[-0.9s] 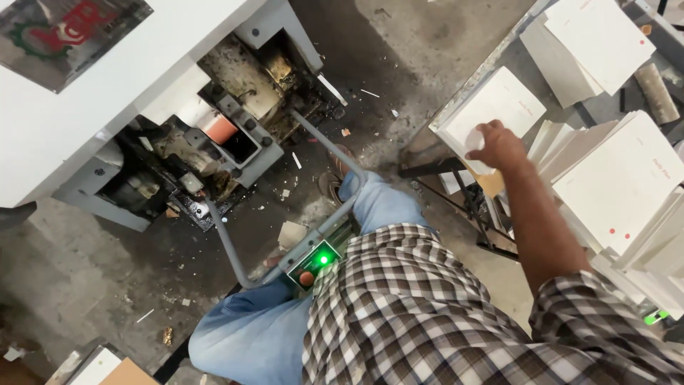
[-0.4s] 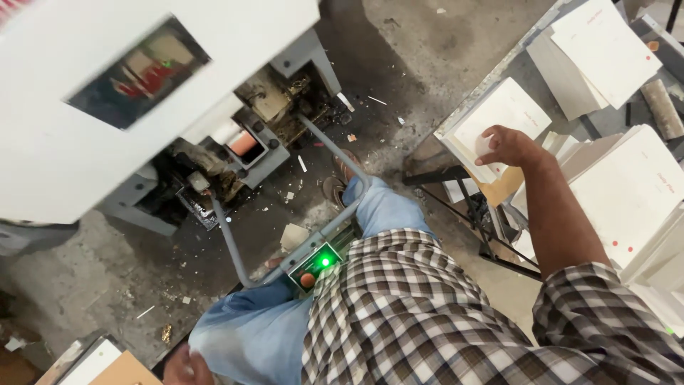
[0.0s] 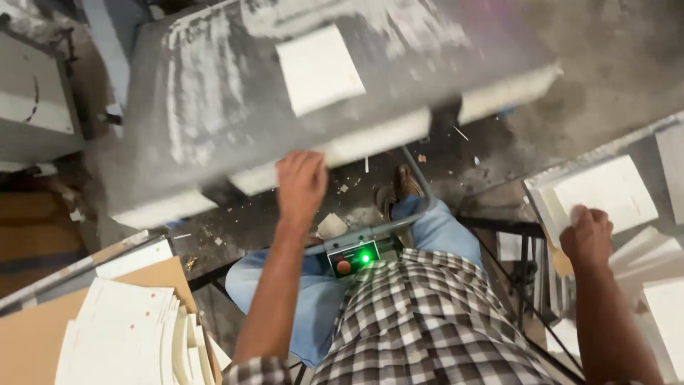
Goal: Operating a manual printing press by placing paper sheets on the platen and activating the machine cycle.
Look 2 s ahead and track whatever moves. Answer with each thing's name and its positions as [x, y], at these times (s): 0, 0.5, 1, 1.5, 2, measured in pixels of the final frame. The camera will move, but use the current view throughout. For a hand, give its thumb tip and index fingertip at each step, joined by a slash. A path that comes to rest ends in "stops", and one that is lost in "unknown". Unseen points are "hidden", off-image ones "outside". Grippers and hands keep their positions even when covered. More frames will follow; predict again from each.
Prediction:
white paper sheet with red text and red dot: [320, 70] [344, 121] [78, 231] [103, 351] [108, 327]
white paper sheet with red text: [604, 197] [615, 134] [363, 130] [351, 119] [350, 125]
left hand: [324, 164]/[322, 155] [344, 166]/[346, 160] [33, 290]/[41, 297] [138, 354]/[142, 360] [218, 340]/[210, 338]
right hand: [573, 234]/[575, 213] [611, 163]/[606, 167] [390, 167]/[372, 150] [380, 156]/[362, 140] [360, 174]/[359, 140]

